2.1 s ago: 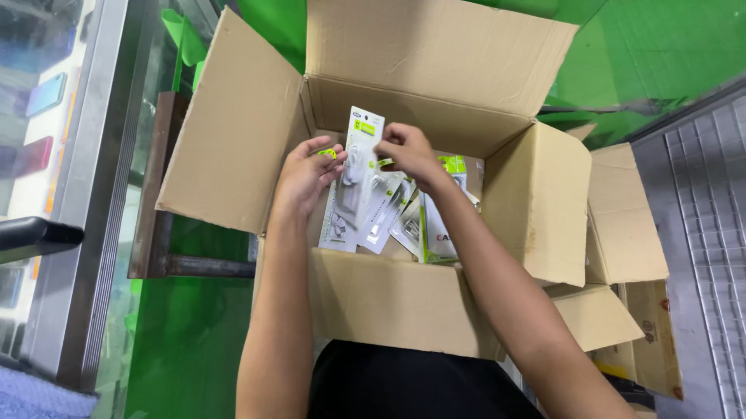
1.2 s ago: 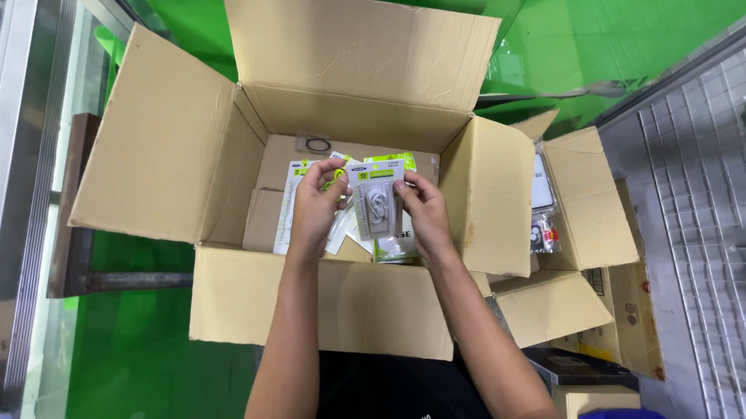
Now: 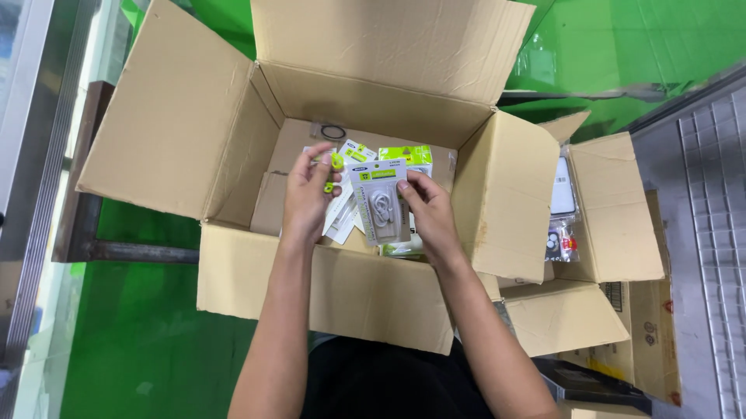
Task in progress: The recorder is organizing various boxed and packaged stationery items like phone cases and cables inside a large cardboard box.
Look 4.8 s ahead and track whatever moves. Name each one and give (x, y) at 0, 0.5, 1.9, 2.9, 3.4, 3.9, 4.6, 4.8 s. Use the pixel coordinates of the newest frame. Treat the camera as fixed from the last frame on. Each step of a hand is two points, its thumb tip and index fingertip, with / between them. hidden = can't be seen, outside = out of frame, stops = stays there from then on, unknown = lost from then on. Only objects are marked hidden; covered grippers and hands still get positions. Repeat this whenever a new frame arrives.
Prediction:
white cable blister pack: (381, 203) (372, 204) (379, 208) (374, 206) (371, 214) (372, 208) (398, 201) (416, 202)
small yellow-green stickers: (333, 170) hidden (341, 181) (325, 196) (331, 198) (314, 192) hidden hidden
left hand: (327, 157)/(334, 148) (338, 156)/(351, 140) (353, 177)/(355, 163) (350, 182)/(343, 162) (353, 184)/(350, 172) (335, 169)/(337, 161) (364, 201)/(363, 197) (338, 182)/(345, 179)
right hand: (402, 184)/(395, 176) (391, 187)/(387, 179) (387, 188)/(383, 180) (388, 188)/(385, 178) (388, 191)/(384, 182) (390, 187)/(387, 176) (419, 173)/(439, 134) (441, 174)/(447, 133)

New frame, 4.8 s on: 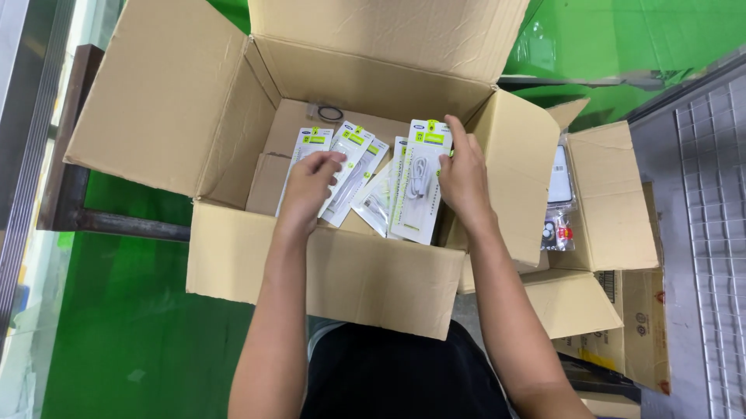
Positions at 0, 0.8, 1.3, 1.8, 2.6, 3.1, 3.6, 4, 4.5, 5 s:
white cable blister pack: (421, 180) (363, 196) stops
white cable blister pack: hidden (343, 195) (344, 190) (350, 165) (364, 181) (362, 181) (365, 184) (359, 187) (359, 190) (363, 193)
small yellow-green stickers: hidden (255, 154) (270, 165) (266, 165) (285, 157) (313, 144) (316, 143) (294, 152) (307, 157) (307, 160)
left hand: (339, 163)/(346, 160) (265, 154)/(264, 141) (279, 162)/(279, 150) (276, 162)/(275, 150) (298, 155)/(299, 141) (325, 150)/(321, 137) (317, 147)/(314, 137) (308, 138)/(302, 129) (330, 146)/(333, 135) (334, 146)/(334, 137)
right hand: (443, 157)/(452, 115) (368, 154)/(365, 144) (374, 153)/(372, 141) (369, 138)/(374, 140) (369, 148)/(368, 149) (370, 145)/(369, 146) (370, 148)/(368, 146) (366, 153)/(360, 150) (359, 159)/(353, 155) (359, 162)/(356, 155)

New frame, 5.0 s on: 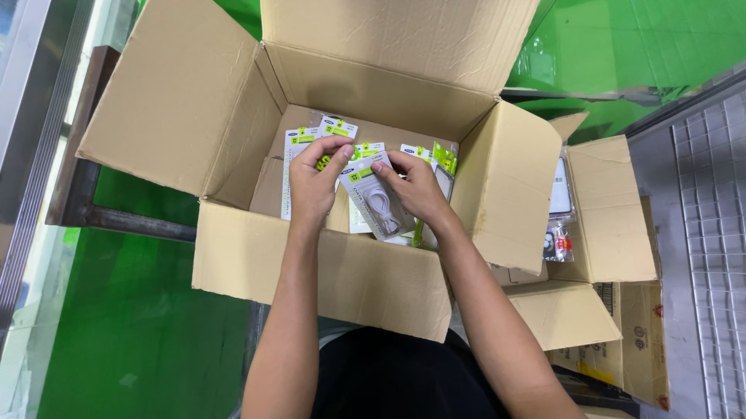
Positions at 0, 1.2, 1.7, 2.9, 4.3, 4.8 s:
white cable blister pack: (377, 197) (391, 185) (388, 181) (247, 116) (256, 117) (256, 117)
small yellow-green stickers: (324, 163) hidden (309, 161) (253, 140) (284, 159) (282, 156)
green-topped CASE phone case packs: (438, 190) (438, 190) (438, 190) (438, 190) (417, 198) (406, 184)
left hand: (351, 151)/(351, 141) (362, 163)/(367, 148) (313, 165)/(313, 140) (254, 143)/(262, 135) (284, 161)/(293, 159) (280, 157)/(290, 156)
right hand: (374, 167)/(371, 160) (381, 160)/(374, 162) (414, 138)/(405, 136) (350, 130)/(349, 128) (439, 172)/(431, 141) (414, 169)/(410, 138)

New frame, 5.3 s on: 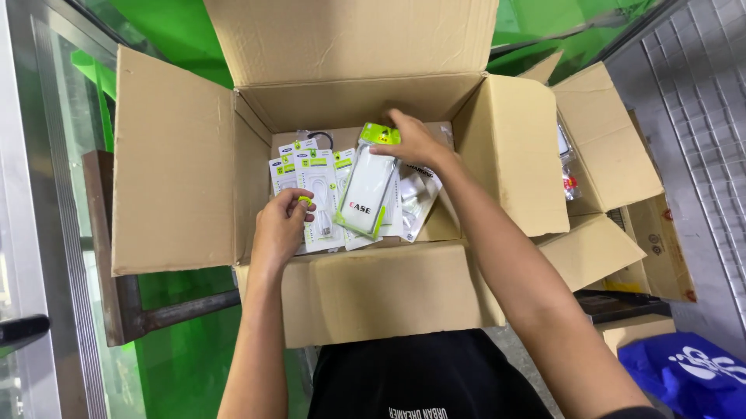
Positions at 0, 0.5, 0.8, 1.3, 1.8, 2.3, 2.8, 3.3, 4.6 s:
small yellow-green stickers: (304, 200) (335, 167) (353, 172) (366, 168) (359, 167) (375, 176) (375, 163) (381, 165) (397, 175)
green-topped CASE phone case packs: (367, 182) (366, 184) (370, 177) (380, 169) (395, 173) (391, 174) (398, 166) (404, 164) (421, 163)
white 2.4A fast charger pack: (417, 200) (416, 198) (416, 187) (414, 174) (429, 181) (425, 177) (426, 190) (434, 192) (463, 172)
left hand: (303, 202)/(311, 196) (334, 171)/(336, 169) (352, 171)/(348, 171) (366, 171)/(368, 170) (359, 171)/(365, 172) (379, 177)/(383, 186) (377, 163)/(384, 166) (384, 166)/(389, 168) (400, 177)/(404, 174)
right hand: (376, 151)/(390, 116) (415, 184)/(439, 194) (415, 176)/(434, 161) (395, 166)/(409, 155) (404, 175)/(407, 162) (401, 178)/(425, 157) (403, 168)/(409, 157) (410, 161)/(403, 159) (454, 135)/(436, 141)

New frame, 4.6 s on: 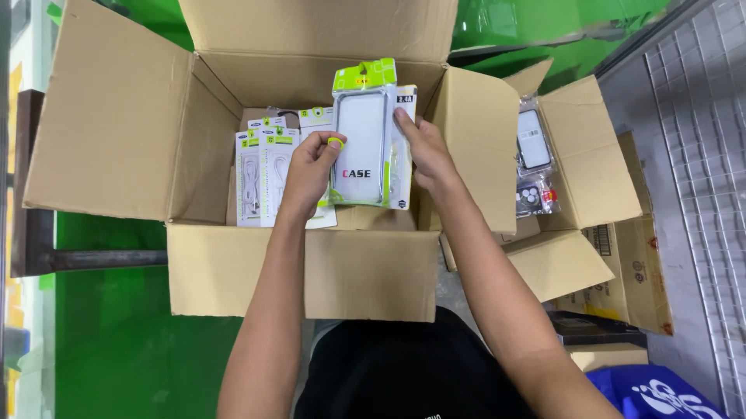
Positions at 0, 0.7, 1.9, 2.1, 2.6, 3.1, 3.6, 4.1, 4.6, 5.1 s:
small yellow-green stickers: (336, 142) (424, 152) (568, 207) (529, 208) (503, 202) (503, 198) (534, 172) (547, 160) (508, 166) (518, 165)
green-topped CASE phone case packs: (361, 134) (467, 150) (600, 200) (558, 199) (517, 190) (517, 182) (553, 158) (568, 141) (574, 138) (574, 138)
white 2.4A fast charger pack: (401, 149) (499, 173) (608, 212) (565, 210) (524, 196) (522, 181) hidden hidden hidden hidden
left hand: (338, 144)/(344, 142) (426, 153)/(435, 148) (571, 208)/(573, 208) (531, 209)/(532, 207) (506, 202)/(506, 200) (505, 197)/(503, 196) (537, 171)/(536, 169) (548, 159)/(548, 158) (510, 165)/(509, 164) (510, 168)/(501, 171)
right hand: (398, 112)/(386, 118) (473, 166)/(512, 128) (595, 212)/(599, 189) (553, 208)/(562, 192) (515, 201)/(519, 190) (518, 195)/(517, 187) (550, 183)/(563, 166) (570, 173)/(578, 156) (525, 180)/(522, 169) (513, 188)/(512, 189)

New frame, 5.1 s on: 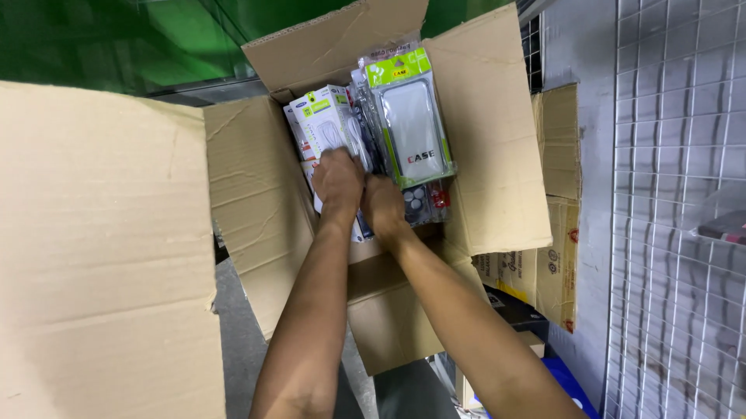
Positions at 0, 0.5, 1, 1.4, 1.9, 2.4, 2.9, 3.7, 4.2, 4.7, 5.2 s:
small yellow-green stickers: (346, 171) (350, 180) (333, 299) (29, 349) outside outside outside outside outside outside outside
long white 3A cable blister pack: (356, 145) (361, 150) (396, 206) (179, 246) (2, 276) outside outside outside outside outside outside
left hand: (357, 158)/(345, 160) (360, 175)/(354, 171) (365, 305)/(357, 285) (54, 355)/(80, 322) outside outside outside outside outside outside outside
right hand: (365, 188)/(365, 187) (368, 208)/(370, 204) (434, 225)/(426, 204) (258, 278)/(266, 236) (64, 320)/(82, 255) outside (10, 387)/outside (30, 411)/outside (44, 401)/(11, 338) (43, 403)/(9, 340) (24, 409)/outside

